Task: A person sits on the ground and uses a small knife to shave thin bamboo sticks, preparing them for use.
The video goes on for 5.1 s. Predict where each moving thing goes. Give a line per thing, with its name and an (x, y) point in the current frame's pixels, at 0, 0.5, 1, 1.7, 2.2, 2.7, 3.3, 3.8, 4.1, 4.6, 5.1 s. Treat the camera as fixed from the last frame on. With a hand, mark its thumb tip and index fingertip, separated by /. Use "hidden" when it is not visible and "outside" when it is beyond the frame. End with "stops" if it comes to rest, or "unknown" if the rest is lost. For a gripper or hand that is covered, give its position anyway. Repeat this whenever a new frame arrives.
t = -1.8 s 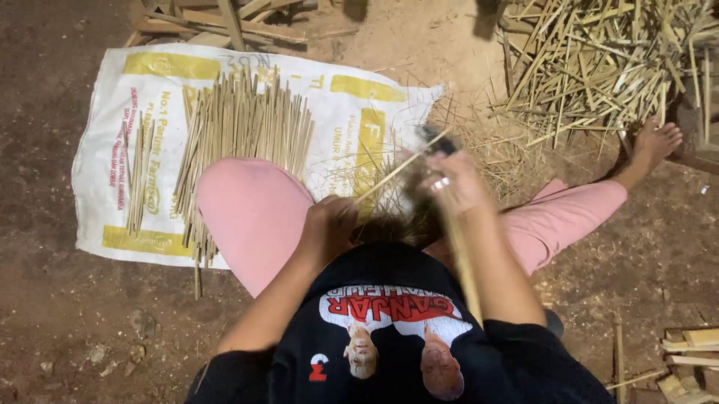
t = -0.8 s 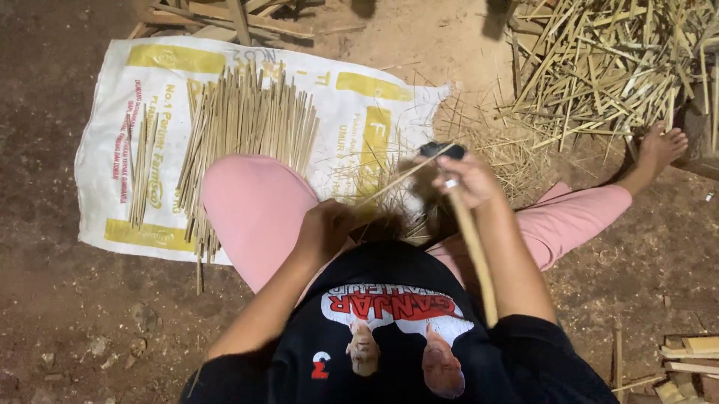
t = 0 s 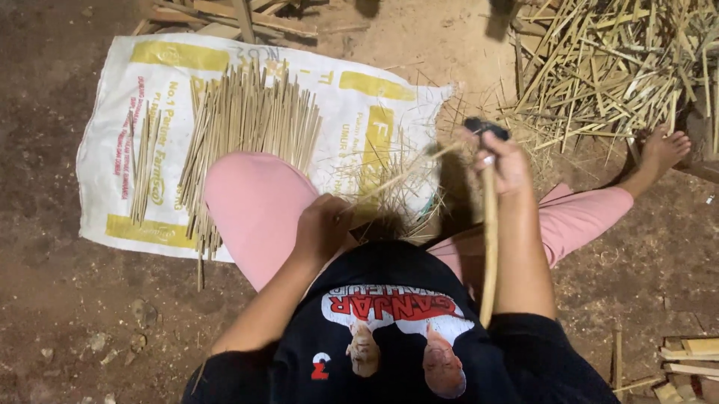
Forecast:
knife with long wooden handle and black-wrapped blade: (490, 222) (430, 245) (484, 227) (412, 199) (285, 169) (260, 175) (339, 201) (395, 231) (424, 223) (439, 241) (429, 280)
thin bamboo stick: (399, 177) (364, 193) (369, 178) (248, 181) (178, 190) (152, 199) (137, 205) hidden hidden hidden hidden
thin bamboo stick: hidden hidden hidden hidden hidden hidden hidden (204, 191) (198, 193) (384, 181) (440, 180)
left hand: (355, 210)/(351, 214) (349, 197)/(349, 208) (317, 212)/(317, 217) (230, 214)/(228, 209) (184, 235)/(182, 228) (162, 235)/(162, 234) (176, 197)/(172, 198) (203, 185)/(200, 186) (203, 196)/(205, 197) (319, 228)/(319, 232) (378, 231)/(375, 236)
right hand: (482, 137)/(482, 136) (390, 183)/(390, 176) (470, 150)/(468, 145) (375, 132)/(372, 137) (199, 127)/(198, 124) (189, 150)/(194, 146) (293, 173)/(296, 177) (366, 188)/(357, 185) (405, 180)/(394, 178) (424, 177)/(418, 166) (392, 217)/(390, 211)

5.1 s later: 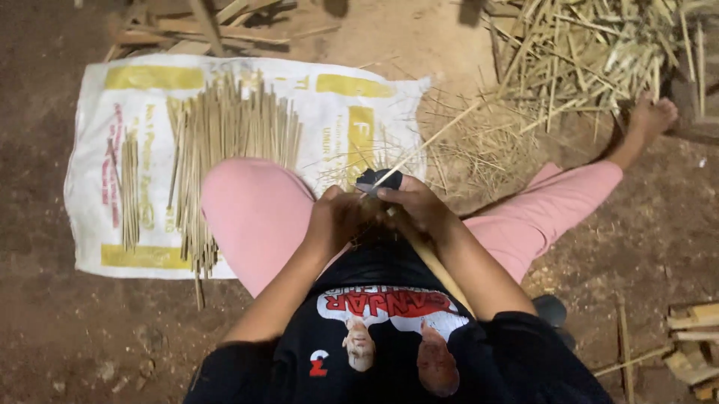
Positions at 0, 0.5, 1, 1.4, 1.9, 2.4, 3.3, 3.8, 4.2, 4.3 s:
knife with long wooden handle and black-wrapped blade: (420, 247) (518, 211) (462, 236) (466, 235) (503, 218) (456, 245) (514, 216) (499, 220) (429, 255) (460, 245)
thin bamboo stick: (418, 149) (393, 175) (402, 166) (402, 160) (408, 180) (403, 169) (397, 176) (409, 188) (409, 168) (411, 172)
left hand: (366, 205)/(363, 210) (337, 227)/(341, 221) (351, 216)/(355, 212) (357, 211)/(358, 214) (346, 221)/(342, 240) (351, 217)/(356, 222) (342, 230)/(352, 224) (354, 233)/(358, 230) (361, 215)/(361, 218) (360, 221)/(360, 219)
right hand: (378, 191)/(376, 186) (506, 117)/(505, 114) (416, 156)/(418, 154) (441, 152)/(444, 152) (487, 131)/(491, 132) (406, 168)/(416, 185) (507, 127)/(513, 133) (480, 130)/(481, 128) (389, 193)/(385, 188) (419, 172)/(417, 169)

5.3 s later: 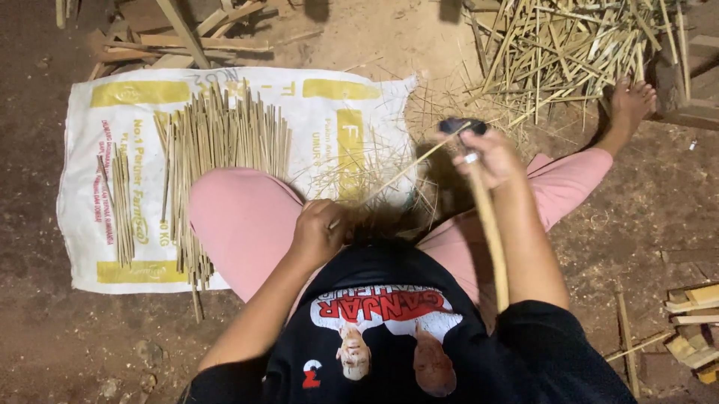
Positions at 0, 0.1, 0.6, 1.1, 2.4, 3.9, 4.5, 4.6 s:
knife with long wooden handle and black-wrapped blade: (486, 215) (499, 208) (480, 221) (443, 243) (421, 249) (465, 224) (455, 227) (479, 217)
thin bamboo stick: (404, 171) (405, 166) (396, 174) (397, 170) (326, 231) (393, 166) (395, 164) (398, 169)
left hand: (345, 215)/(346, 215) (343, 213)/(343, 215) (345, 206)/(340, 211) (348, 202)/(343, 209) (369, 203)/(358, 212) (317, 210)/(323, 193) (352, 206)/(346, 208) (355, 210)/(338, 215)
right hand: (464, 132)/(466, 133) (488, 118)/(494, 125) (454, 141)/(458, 143) (405, 171)/(400, 170) (386, 188)/(391, 189) (449, 157)/(446, 151) (419, 149)/(422, 150) (457, 130)/(460, 128)

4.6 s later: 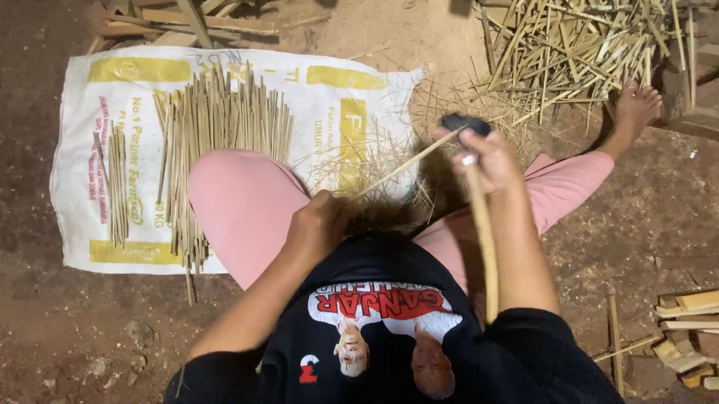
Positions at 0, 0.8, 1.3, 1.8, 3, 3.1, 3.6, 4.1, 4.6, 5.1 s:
knife with long wooden handle and black-wrapped blade: (482, 219) (427, 245) (428, 247) (428, 248) (455, 229) (475, 214) (454, 231) (443, 224) (403, 245) (424, 236)
thin bamboo stick: (402, 166) (394, 168) (389, 173) (386, 175) (383, 181) (389, 176) (375, 197) (333, 218) (299, 246) (292, 246)
left hand: (356, 206)/(339, 210) (358, 206)/(354, 217) (360, 204)/(362, 205) (358, 211)/(359, 209) (354, 217)/(364, 215) (354, 219)/(364, 218) (340, 225)/(350, 228) (358, 209)/(352, 220) (354, 203)/(346, 215) (350, 200)/(337, 212)
right hand: (465, 128)/(468, 126) (396, 171)/(407, 174) (391, 173)/(405, 180) (394, 174)/(409, 185) (416, 154)/(418, 153) (448, 135)/(450, 134) (414, 165)/(413, 160) (401, 158)/(408, 161) (367, 187)/(367, 186) (387, 178)/(388, 172)

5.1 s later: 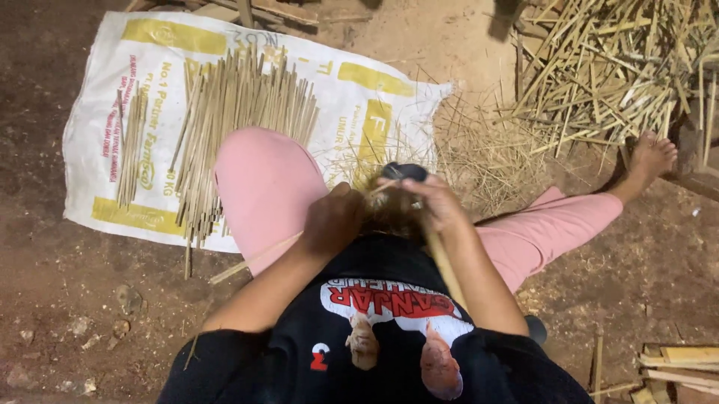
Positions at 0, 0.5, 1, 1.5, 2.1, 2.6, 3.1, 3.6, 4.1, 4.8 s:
knife with long wooden handle and black-wrapped blade: (435, 244) (452, 235) (446, 245) (494, 235) (456, 251) (511, 228) (454, 242) (493, 227) (482, 239) (369, 164)
thin bamboo stick: (303, 233) (389, 177) (456, 154) (430, 172) (427, 161) (399, 176) (422, 165) (403, 185) (391, 185) (246, 141)
left hand: (368, 197)/(353, 207) (360, 179)/(372, 168) (382, 203)/(383, 207) (347, 220)/(353, 227) (357, 207)/(365, 210) (336, 205)/(335, 229) (340, 213)/(341, 231) (316, 228)/(324, 245) (318, 227)/(326, 233) (176, 233)/(171, 262)
right hand: (407, 181)/(409, 175) (481, 152)/(429, 149) (428, 174)/(433, 174) (486, 149)/(489, 153) (420, 166)/(419, 165) (516, 129)/(518, 133) (427, 170)/(425, 166) (492, 142)/(496, 143) (487, 161)/(482, 159) (308, 84)/(305, 76)

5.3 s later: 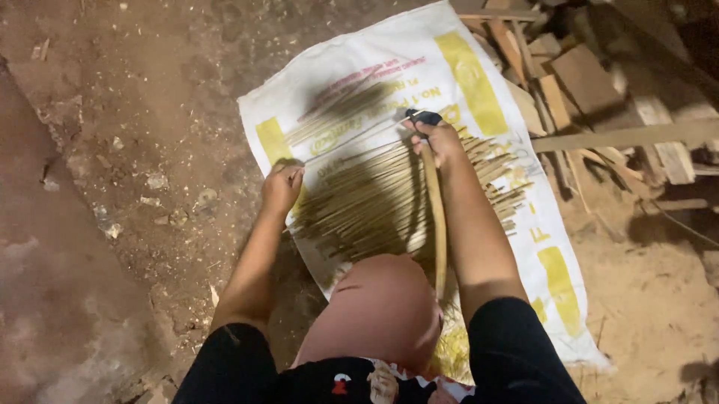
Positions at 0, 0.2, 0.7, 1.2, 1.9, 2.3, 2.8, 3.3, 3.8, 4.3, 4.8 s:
knife with long wooden handle and black-wrapped blade: (436, 204) (420, 192) (465, 232) (501, 303) (506, 332) (515, 387) outside outside outside outside outside
thin bamboo stick: (354, 140) (342, 133) (338, 117) (333, 109) hidden hidden hidden hidden hidden hidden hidden
thin bamboo stick: hidden hidden hidden hidden hidden hidden hidden (420, 165) (486, 189) (533, 371) (574, 371)
left hand: (303, 173)/(302, 171) (295, 163)/(293, 162) (292, 145)/(286, 146) (384, 64)/(378, 65) (410, 92)/(415, 93) (452, 169)/(449, 172) (481, 213)/(483, 200) (396, 163)/(393, 170) (459, 204)/(467, 194) (452, 346)/(466, 338) (488, 349)/(497, 348)
right hand: (419, 127)/(418, 121) (404, 118)/(402, 115) (435, 154)/(437, 149) (501, 248)/(493, 248) (519, 285)/(513, 271) (539, 341)/(535, 321) (548, 379)/(547, 361) (546, 395)/(549, 386) (554, 389)/(555, 379) outside/(579, 390) (517, 360)/(512, 348)

